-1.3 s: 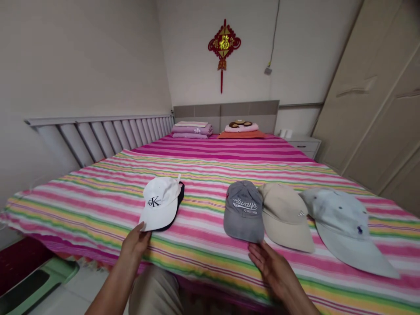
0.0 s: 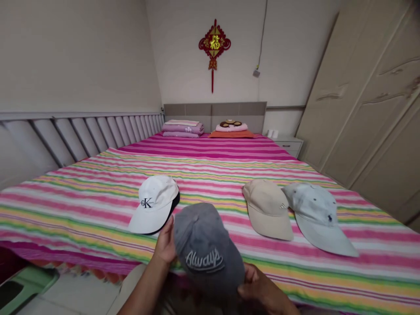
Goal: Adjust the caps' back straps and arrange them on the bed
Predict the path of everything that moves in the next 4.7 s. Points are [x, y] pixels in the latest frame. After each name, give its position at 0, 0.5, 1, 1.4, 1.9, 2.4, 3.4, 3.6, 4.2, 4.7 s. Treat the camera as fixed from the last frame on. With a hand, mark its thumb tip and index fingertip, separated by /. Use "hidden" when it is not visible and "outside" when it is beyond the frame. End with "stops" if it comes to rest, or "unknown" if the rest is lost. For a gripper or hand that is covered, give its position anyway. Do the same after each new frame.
gray Always cap: [206, 248] [237, 293] [241, 308] [227, 309] [223, 310] [224, 308] [223, 307] [221, 307] [221, 308] [225, 309]
left hand: [180, 220]/[187, 225] [216, 279]/[228, 243] [234, 270]/[231, 269] [233, 269]/[230, 271] [229, 271]/[227, 272] [225, 266]/[223, 266] [232, 265]/[226, 268] [230, 265]/[225, 268] stops
right hand: [240, 293]/[226, 271] [249, 252]/[240, 253] [242, 266]/[235, 258] [238, 274]/[227, 271] [235, 276]/[230, 278] [237, 271]/[232, 266] [236, 271]/[231, 277] [235, 268]/[232, 277] [235, 272]/[224, 261] [237, 267]/[230, 245]

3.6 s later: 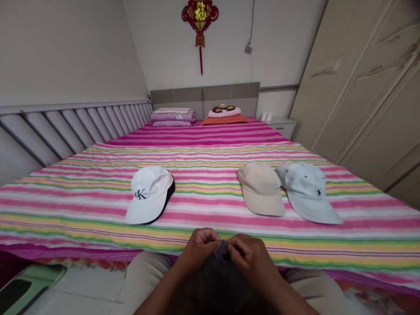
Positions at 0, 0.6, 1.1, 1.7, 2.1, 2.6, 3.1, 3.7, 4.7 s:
gray Always cap: [218, 280] [217, 281] [221, 282] [223, 277] [239, 258] [169, 182] [145, 191] [146, 196] [152, 192]
beige cap: [261, 187] [261, 187] [261, 187] [261, 187] [261, 187] [261, 187] [261, 187] [261, 186] [253, 194]
left hand: [225, 243]/[220, 247] [222, 241]/[217, 246] [223, 243]/[219, 247] [209, 233]/[208, 235] unknown
right hand: [230, 245]/[227, 254] [230, 249]/[219, 240] [231, 245]/[225, 225] [222, 257]/[224, 254] [248, 219]/[245, 214] [255, 216]/[247, 210] [264, 222]/[263, 220] [266, 207]/[272, 203] [261, 221]/[264, 211]

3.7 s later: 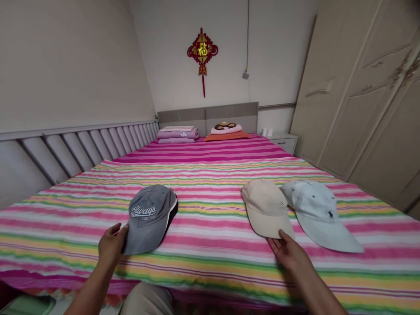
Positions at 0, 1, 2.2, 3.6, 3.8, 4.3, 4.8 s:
beige cap: [267, 207] [259, 217] [215, 288] outside outside outside [229, 290]
left hand: [129, 227]/[126, 225] [164, 240]/[148, 224] [188, 238]/[194, 230] [218, 277]/[221, 275] [207, 266]/[210, 266] [211, 255]/[212, 260] [189, 305]/[198, 288]
right hand: [275, 231]/[281, 226] [271, 248]/[273, 236] unknown

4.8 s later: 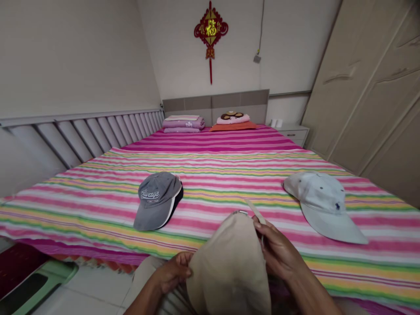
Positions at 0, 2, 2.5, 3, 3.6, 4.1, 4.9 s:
beige cap: [231, 265] [155, 197] stops
light blue polo cap: [323, 204] [309, 194] [244, 234] [236, 271] [233, 289] [233, 292] [232, 287]
left hand: [193, 276]/[201, 263] [191, 250]/[190, 245] [217, 206]/[222, 206] [212, 234]/[221, 222] [225, 255]/[226, 242] [228, 247]/[222, 248] [219, 235]/[221, 240]
right hand: [252, 225]/[254, 225] [317, 222]/[322, 216] [260, 283]/[251, 271] [262, 255]/[265, 267] [240, 241]/[243, 250] [241, 237]/[246, 246] [230, 269]/[227, 260]

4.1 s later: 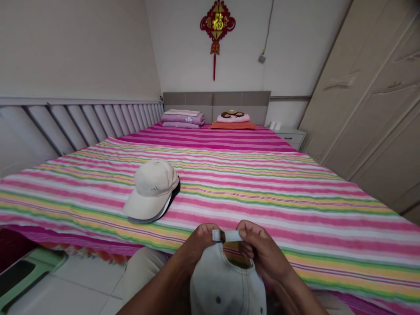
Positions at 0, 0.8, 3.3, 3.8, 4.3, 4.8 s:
white CK cap: [166, 207] [166, 207] [166, 207] [167, 204] [171, 198] [174, 200]
gray Always cap: [157, 217] [157, 217] hidden hidden [167, 200] [170, 204]
beige cap: [152, 189] [152, 189] [152, 189] [163, 204] [167, 195] [180, 186]
light blue polo cap: [227, 280] [226, 276] hidden [152, 189] [154, 183] [162, 188]
dark navy cap: [175, 192] [175, 192] [175, 192] [175, 192] [183, 188] [186, 190]
left hand: [224, 239]/[218, 240] [216, 228]/[218, 233] unknown
right hand: [237, 230]/[242, 239] [225, 259]/[223, 251] [261, 227]/[261, 225] stops

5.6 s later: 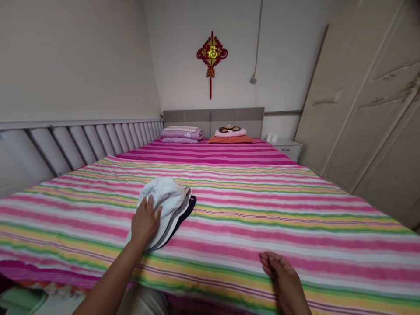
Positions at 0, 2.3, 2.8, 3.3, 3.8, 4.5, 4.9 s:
left hand: [159, 205]/[151, 194] [213, 287]/[211, 306] [196, 226]/[191, 249] [195, 230]/[189, 254] [147, 250]/[145, 257] [137, 250]/[136, 253] [138, 250]/[136, 252]

